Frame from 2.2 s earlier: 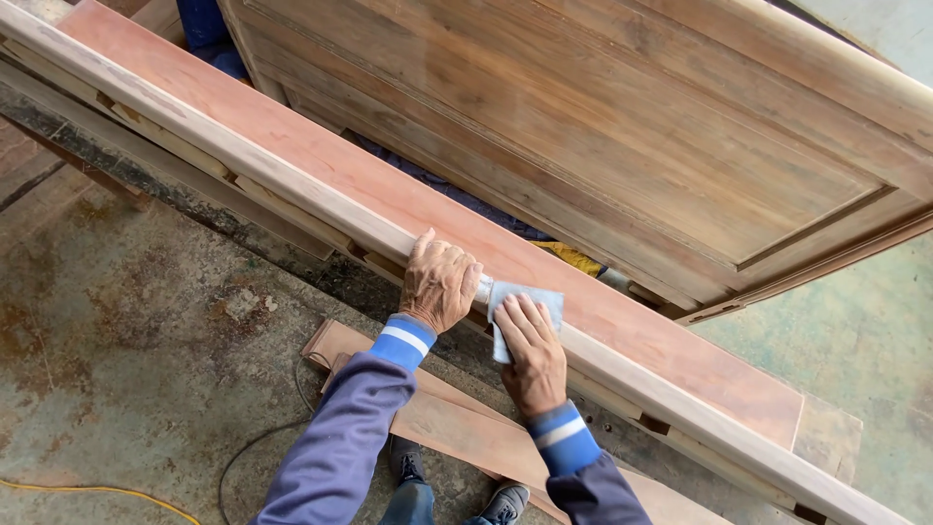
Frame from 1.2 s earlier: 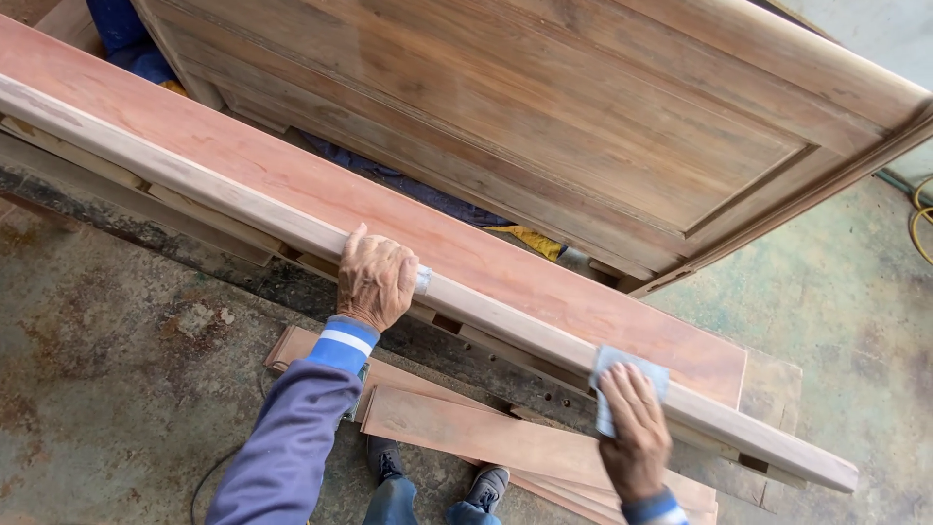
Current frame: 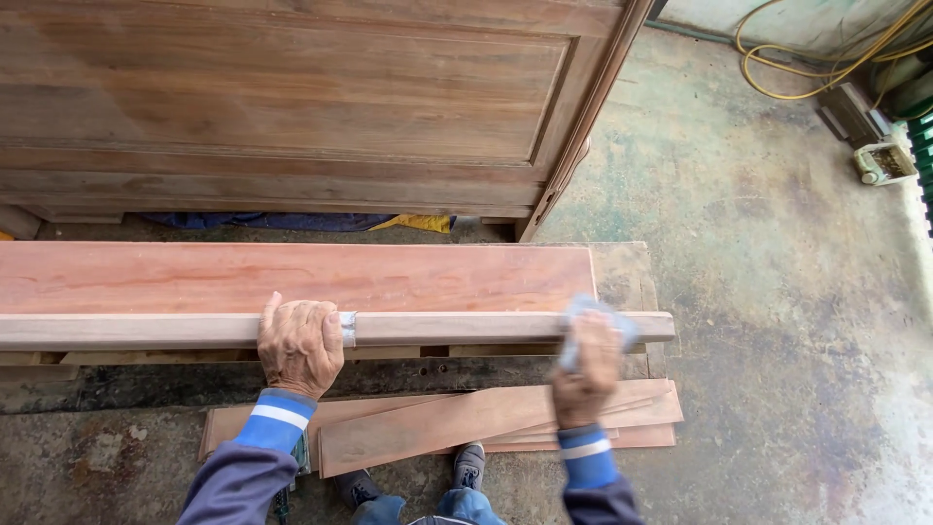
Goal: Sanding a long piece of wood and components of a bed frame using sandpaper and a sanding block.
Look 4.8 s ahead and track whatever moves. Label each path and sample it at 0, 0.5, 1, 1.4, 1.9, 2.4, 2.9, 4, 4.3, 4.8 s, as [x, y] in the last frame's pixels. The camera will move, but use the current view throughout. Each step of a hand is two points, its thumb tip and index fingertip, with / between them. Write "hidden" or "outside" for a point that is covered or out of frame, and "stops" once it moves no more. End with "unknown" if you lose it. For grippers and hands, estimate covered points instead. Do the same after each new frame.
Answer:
light blue sandpaper sheet: [595, 328] [509, 330] [574, 332] [441, 332] [480, 330] [587, 337] [526, 334] [323, 332] [96, 336] [81, 337]
small folded gray sandpaper pad: [347, 328] [346, 331] [347, 331] [348, 327] [346, 326] [343, 329] [354, 328] outside outside outside
left hand: [331, 313]/[331, 312] [333, 315]/[329, 316] [332, 314]/[329, 317] [333, 314]/[331, 311] [332, 311]/[332, 309] [330, 313]/[329, 313] [348, 318]/[331, 315] outside outside outside
right hand: [556, 337]/[561, 319] [501, 348]/[485, 335] [561, 345]/[545, 333] [466, 345]/[448, 331] [501, 343]/[490, 329] [587, 348]/[582, 329] [539, 348]/[533, 325] [326, 339]/[303, 326] [114, 340]/[86, 325] [98, 343]/[62, 328]

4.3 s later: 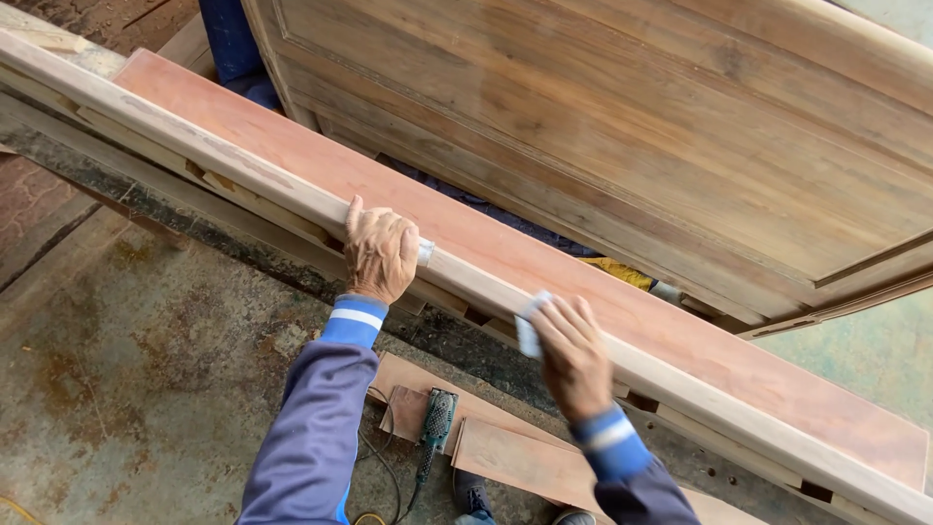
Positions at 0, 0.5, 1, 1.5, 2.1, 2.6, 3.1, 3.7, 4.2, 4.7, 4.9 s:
light blue sandpaper sheet: [532, 322] [517, 316] [662, 387] [600, 364] [717, 421] outside outside outside outside [761, 436] [623, 378]
small folded gray sandpaper pad: [424, 251] [424, 250] [420, 249] [493, 292] [681, 391] [749, 427] [768, 437] [762, 436] [764, 448] [558, 344] [429, 266]
left hand: [411, 224]/[408, 235] [410, 222]/[407, 230] [408, 225]/[405, 232] [487, 269]/[475, 273] [684, 369]/[663, 365] [753, 407]/[731, 401] [778, 421]/[755, 415] [772, 419]/[748, 415] [802, 492]/[754, 421] [580, 375]/[545, 319] [453, 289]/[421, 248]
right hand: [541, 331]/[534, 310] [521, 324]/[512, 303] [662, 395]/[652, 369] [616, 379]/[611, 353] [733, 443]/[734, 417] outside outside outside outside [765, 455]/[762, 433] [637, 388]/[622, 369]

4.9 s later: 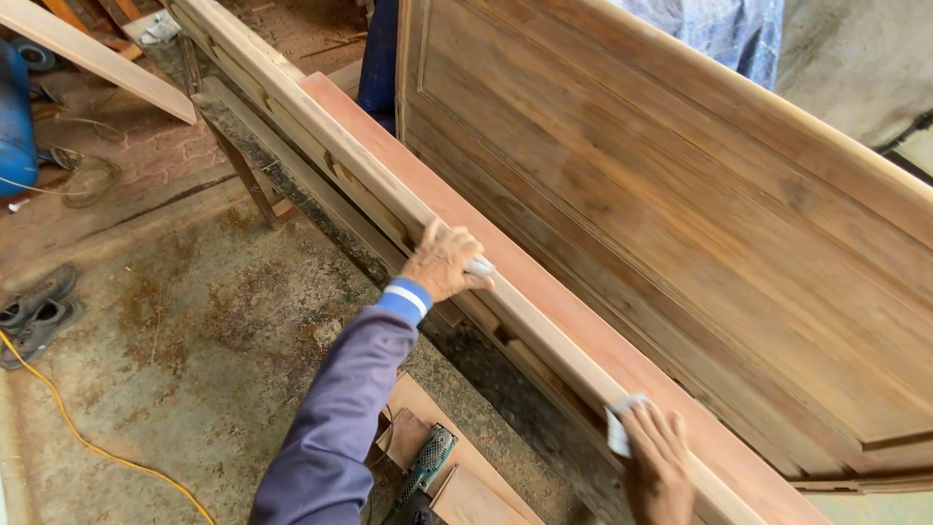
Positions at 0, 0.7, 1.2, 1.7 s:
light blue sandpaper sheet: [622, 423] [520, 307] [496, 292] [488, 282]
small folded gray sandpaper pad: [480, 265] [433, 209] [440, 214] [433, 213]
left hand: [494, 287]/[478, 252] [448, 224]/[431, 200] [449, 230]/[434, 207] [438, 218]/[431, 199]
right hand: [634, 437]/[623, 413] [531, 321]/[518, 294] [498, 302]/[493, 280] [495, 302]/[487, 267]

